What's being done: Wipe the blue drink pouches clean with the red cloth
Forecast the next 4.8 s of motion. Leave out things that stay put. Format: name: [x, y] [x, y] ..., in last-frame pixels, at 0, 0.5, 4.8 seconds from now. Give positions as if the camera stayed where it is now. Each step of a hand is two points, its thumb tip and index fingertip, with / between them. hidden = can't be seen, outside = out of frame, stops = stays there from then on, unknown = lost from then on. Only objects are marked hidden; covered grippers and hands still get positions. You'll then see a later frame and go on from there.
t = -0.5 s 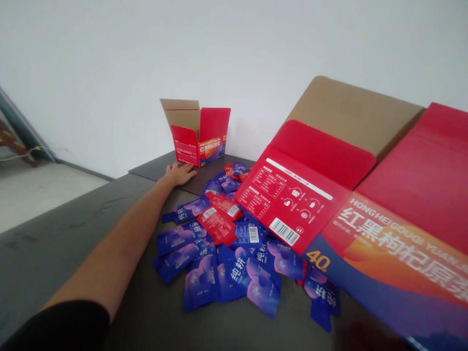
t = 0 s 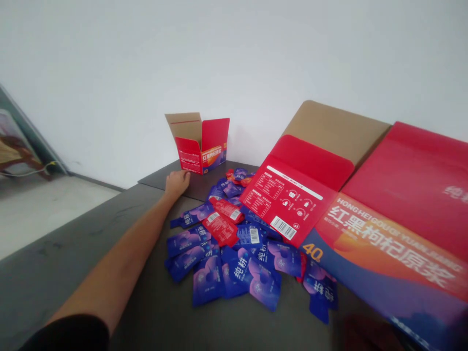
red cardboard box: hidden [346, 212] [118, 191]
left hand: [189, 174]/[189, 173] [209, 180]/[219, 180] [59, 164]/[101, 170]

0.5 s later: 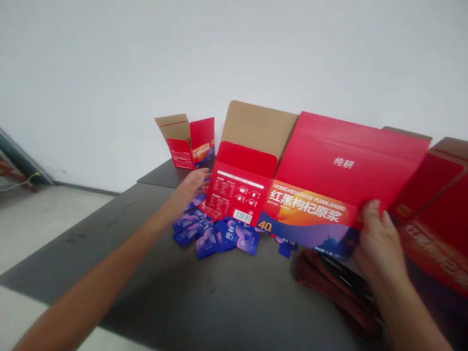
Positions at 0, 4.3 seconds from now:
red cardboard box: [300, 185] [132, 186]
left hand: [200, 172]/[209, 171] [80, 170]/[111, 173]
right hand: [371, 201]/[359, 195] [143, 121]/[157, 116]

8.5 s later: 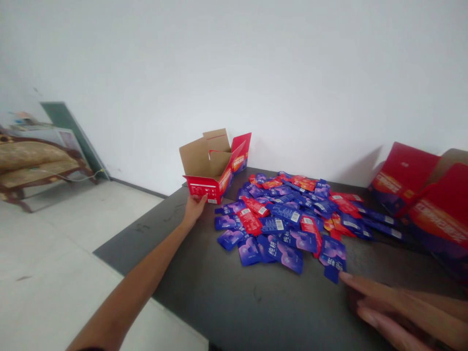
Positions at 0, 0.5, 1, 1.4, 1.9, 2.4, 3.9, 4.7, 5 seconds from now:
dark red cloth with black grip piece: [369, 304] [369, 304] [369, 304] [369, 304] [391, 324] [393, 324] [390, 318] [377, 308] [402, 307]
blue drink pouch: [250, 252] [250, 252] [250, 252] [250, 252] [250, 252] [251, 250] [273, 330] outside outside
left hand: [205, 194]/[203, 193] [207, 194]/[204, 192] [205, 194]/[205, 194] [262, 209]/[257, 220] [263, 242]/[253, 237] [253, 270]/[253, 249] outside outside outside

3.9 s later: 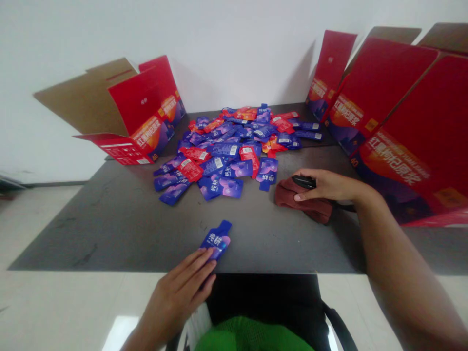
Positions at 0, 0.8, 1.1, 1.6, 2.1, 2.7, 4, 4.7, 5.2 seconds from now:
dark red cloth with black grip piece: [301, 198] [296, 195] [309, 187] [259, 228] [249, 253] [248, 252] [266, 198] [250, 245] [248, 248]
blue drink pouch: [216, 243] [265, 234] [265, 235] [269, 249] [263, 231] [263, 229] [263, 239] [264, 224] [261, 223]
left hand: [212, 278]/[221, 265] [275, 271]/[271, 250] [274, 273]/[274, 250] [259, 275]/[271, 257] [255, 281]/[268, 266] [252, 287]/[265, 268] [255, 284]/[267, 264] [256, 278]/[266, 260] [255, 276]/[266, 262]
right hand: [295, 199]/[292, 186] [294, 208]/[290, 188] [315, 193]/[309, 178] [268, 237]/[259, 223] [262, 263]/[249, 247] [257, 262]/[246, 244] [270, 206]/[264, 192] [263, 248]/[252, 231] [260, 252]/[251, 232]

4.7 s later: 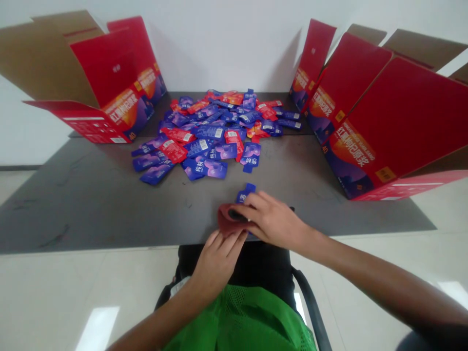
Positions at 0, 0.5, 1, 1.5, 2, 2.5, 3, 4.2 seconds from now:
dark red cloth with black grip piece: [233, 218] [230, 221] [233, 219] [234, 222] [234, 220] [235, 217] [235, 212] [239, 200]
blue drink pouch: [246, 202] [244, 201] [244, 202] [245, 204] [243, 202] [243, 201] [244, 209] [244, 217]
right hand: [244, 220]/[235, 205] [241, 222]/[233, 207] [243, 223]/[234, 208] [243, 227]/[234, 211] [242, 224]/[233, 210] [242, 220]/[234, 206] [239, 218]/[233, 205] [241, 205]/[237, 193]

